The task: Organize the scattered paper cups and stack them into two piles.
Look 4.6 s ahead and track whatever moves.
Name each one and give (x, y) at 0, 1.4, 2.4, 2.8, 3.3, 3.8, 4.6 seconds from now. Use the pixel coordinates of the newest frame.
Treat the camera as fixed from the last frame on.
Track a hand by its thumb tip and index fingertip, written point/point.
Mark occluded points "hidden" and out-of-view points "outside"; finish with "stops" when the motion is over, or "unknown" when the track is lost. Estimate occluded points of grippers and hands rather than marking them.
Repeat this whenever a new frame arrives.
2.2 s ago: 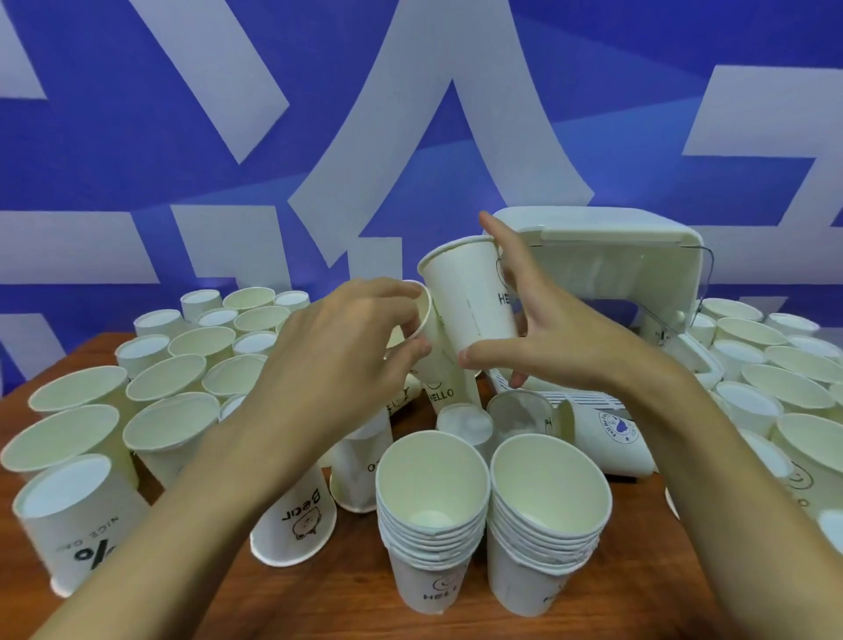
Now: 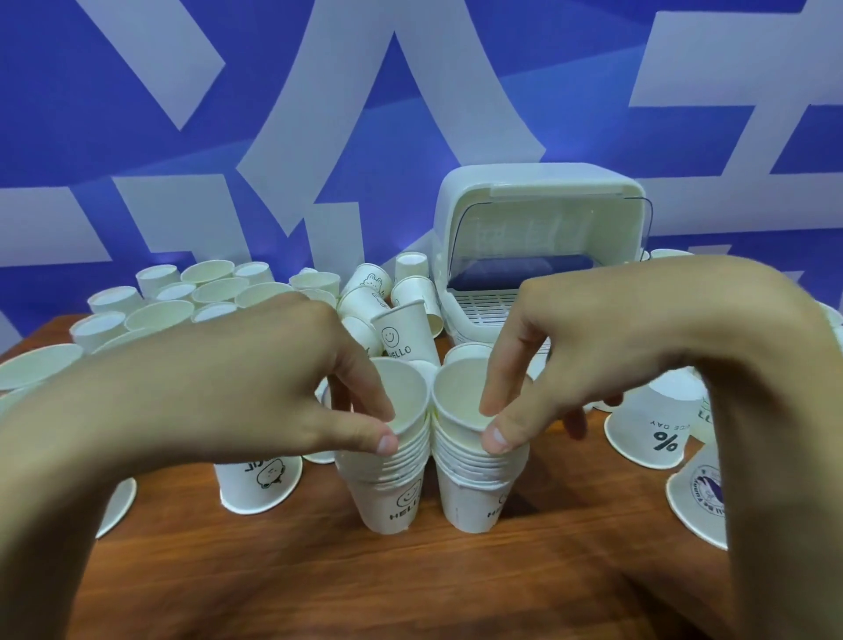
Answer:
Bear paper cup: hidden hidden (384, 260) (377, 366) (386, 392) (393, 403) (376, 406)
HELLO paper cup: (407, 334) (406, 337) (456, 234) (487, 341) (473, 395) (475, 402) (480, 406)
left hand: (406, 439)/(398, 428) (344, 323)/(335, 323) (381, 213)/(357, 213) (384, 353)/(352, 339) (390, 424)/(367, 409) (403, 426)/(387, 418) (438, 356)/(429, 352)
right hand: (482, 471)/(493, 452) (413, 321)/(403, 310) (493, 217)/(483, 222) (536, 345)/(524, 342) (479, 420)/(479, 411) (474, 401)/(496, 419) (469, 360)/(471, 340)

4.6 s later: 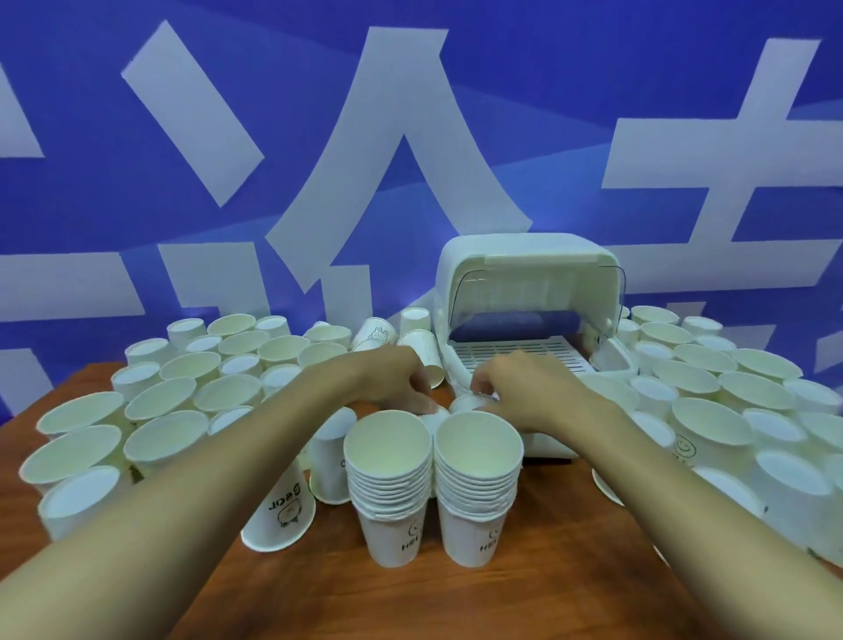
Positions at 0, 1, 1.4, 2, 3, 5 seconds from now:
white paper cup: (432, 417) (418, 404) (425, 409) (402, 349) (399, 449) (388, 443)
white paper cup: (470, 402) (456, 403) (463, 403) (469, 352) (472, 445) (475, 450)
Bear paper cup: (279, 511) (279, 511) (279, 511) (279, 511) (279, 511) (145, 594)
HELLO paper cup: (332, 457) (332, 457) (332, 457) (332, 457) (332, 457) (252, 551)
left hand: (440, 404)/(432, 401) (433, 381)/(413, 386) (423, 404)/(416, 401) (414, 321)/(406, 324) (410, 452)/(384, 457) (172, 632)/(125, 545)
right hand: (468, 408)/(469, 390) (445, 400)/(448, 386) (451, 401)/(455, 389) (459, 345)/(461, 337) (464, 453)/(466, 448) (176, 555)/(224, 476)

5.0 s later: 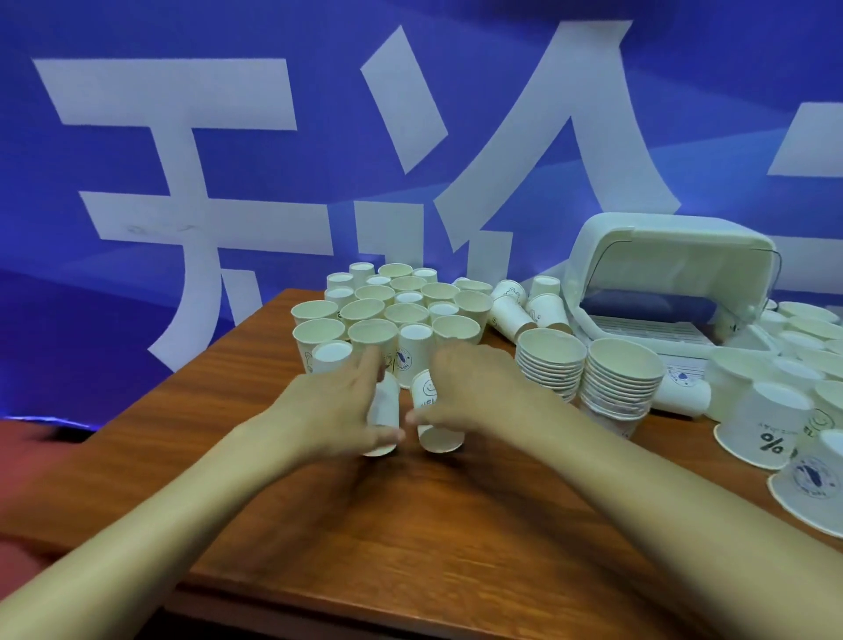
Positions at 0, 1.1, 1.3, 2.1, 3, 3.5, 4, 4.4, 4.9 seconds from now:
Bear paper cup: (381, 413) (573, 306) (574, 312) (560, 338) (550, 325) (550, 325) (550, 325) hidden hidden
HELLO paper cup: (436, 412) (642, 281) (658, 303) (611, 336) (607, 322) (607, 322) (607, 322) hidden hidden
blue whale logo paper cup: (415, 354) (415, 354) (415, 354) (415, 354) (415, 363) (423, 369) (414, 416) (456, 272) (567, 284)
percent sign paper cup: (456, 334) (456, 334) (456, 334) (456, 334) (456, 326) (451, 348) (457, 377) (511, 261) (622, 273)
left hand: (405, 432)/(377, 378) (586, 294)/(574, 289) (585, 297)/(576, 293) (558, 342)/(553, 349) (434, 345)/(423, 338) (437, 392)/(427, 336) (435, 390)/(413, 380) (467, 255)/(461, 260) (579, 270)/(570, 268)
right hand: (404, 393)/(426, 356) (657, 264)/(644, 271) (671, 288)/(660, 291) (612, 344)/(609, 342) (450, 345)/(442, 324) (447, 368)/(444, 354) (460, 377)/(457, 371) (523, 263)/(526, 264) (638, 264)/(628, 260)

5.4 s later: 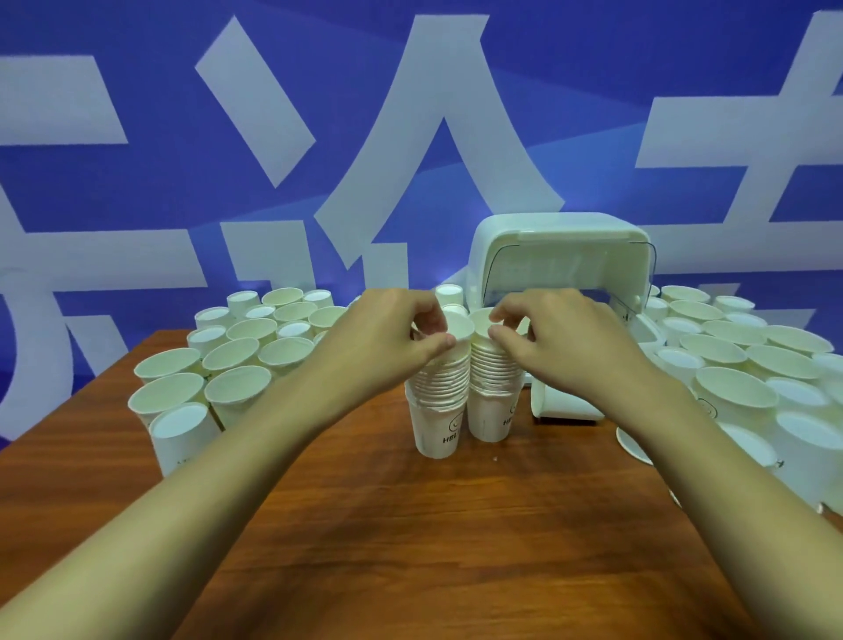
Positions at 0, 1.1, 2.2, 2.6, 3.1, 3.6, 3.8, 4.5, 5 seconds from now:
blue whale logo paper cup: (445, 335) hidden (420, 324) stops
percent sign paper cup: (495, 331) (479, 319) stops
stack of paper cups: (439, 393) (424, 399) (420, 351) stops
stack of paper cups: (494, 383) (477, 371) (479, 350) stops
percent sign paper cup: (184, 438) (184, 438) (179, 465) (231, 451) (267, 481) (303, 401) (356, 417) (426, 421) (425, 420)
blue whale logo paper cup: (238, 393) (238, 393) (229, 418) (280, 429) (298, 437) (353, 384) (403, 400) (479, 415) (482, 413)
left hand: (455, 333)/(443, 335) (472, 337)/(466, 328) (197, 449)/(163, 432) (251, 478)/(243, 410) (268, 446)/(251, 438) (308, 360)/(293, 369) (362, 389)/(340, 396) (436, 430)/(426, 425) (431, 435)/(426, 426)
right hand: (490, 321)/(487, 318) (485, 335)/(484, 345) (240, 423)/(267, 427) (288, 427)/(313, 431) (312, 433)/(306, 427) (354, 373)/(355, 368) (402, 396)/(407, 396) (487, 430)/(480, 416) (491, 432)/(484, 415)

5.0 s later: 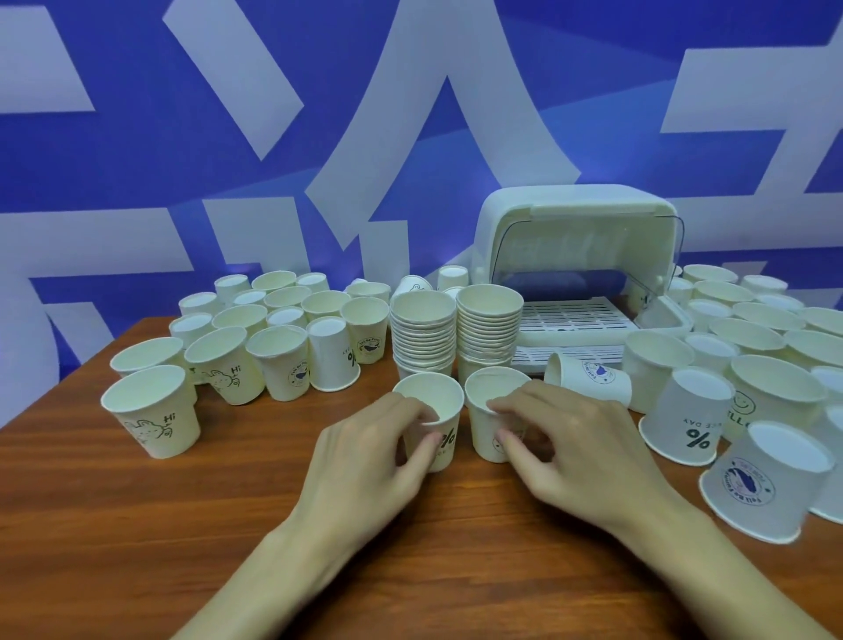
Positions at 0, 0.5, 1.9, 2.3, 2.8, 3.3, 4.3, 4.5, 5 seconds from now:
blue whale logo paper cup: (281, 360) (281, 360) (360, 353) (428, 359) (433, 397) stops
blue whale logo paper cup: (589, 380) (568, 391) (581, 354) (519, 361) (500, 393) stops
percent sign paper cup: (333, 354) (333, 354) (333, 354) (333, 354) (333, 354) (333, 354) (350, 359) (354, 365) (357, 390)
blue whale logo paper cup: (655, 368) (655, 368) (655, 368) (655, 368) (655, 368) (655, 368) (655, 368) (633, 355) (580, 385)
left hand: (436, 436)/(431, 427) (365, 382)/(364, 373) (373, 372)/(351, 378) (444, 382)/(427, 385) (447, 418)/(444, 420) (448, 423)/(443, 421) (356, 354)/(335, 348) (366, 355)/(331, 356) (376, 360)/(342, 365)
right hand: (505, 433)/(496, 413) (567, 397)/(547, 373) (601, 365)/(604, 367) (555, 384)/(547, 379) (509, 422)/(500, 420) (539, 390)/(522, 375) (594, 389)/(613, 347) (609, 383)/(607, 363) (572, 387)/(583, 375)

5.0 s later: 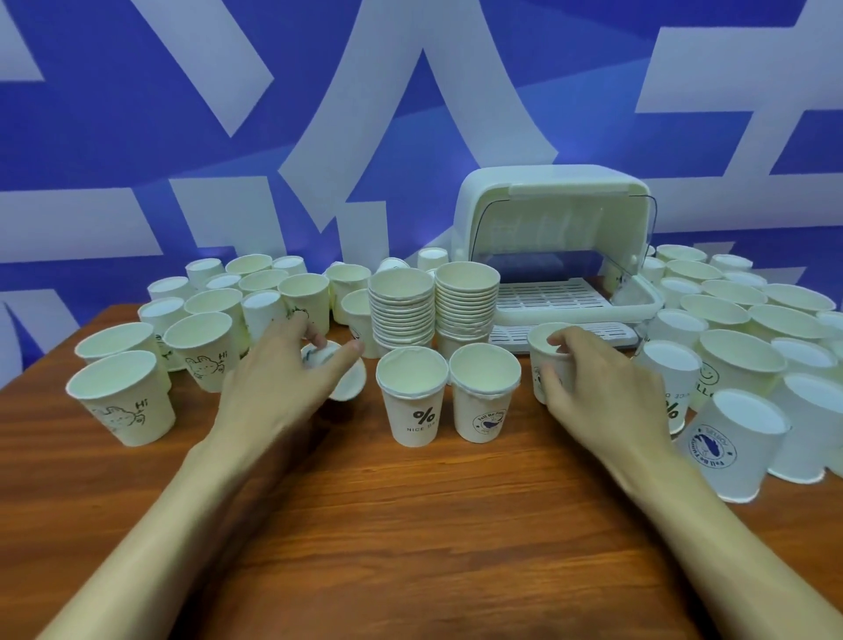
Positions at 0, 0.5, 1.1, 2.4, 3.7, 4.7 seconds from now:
percent sign paper cup: (336, 371) (319, 352) (391, 331) (412, 371) stops
blue whale logo paper cup: (556, 360) (548, 306) (479, 356) (483, 367) stops
HI cartoon paper cup: (124, 397) (124, 397) (124, 397) hidden (193, 230) (418, 329)
HI cartoon paper cup: (204, 350) (204, 350) (204, 350) hidden (281, 212) (527, 308)
left hand: (354, 340)/(321, 346) (303, 322)/(301, 333) (382, 328)/(381, 325) (166, 317)/(166, 309) (219, 247)/(198, 246) (439, 350)/(419, 347)
right hand: (548, 363)/(559, 350) (566, 335)/(563, 335) (502, 380)/(499, 369) (192, 325)/(169, 296) (298, 218)/(316, 232) (533, 326)/(538, 323)

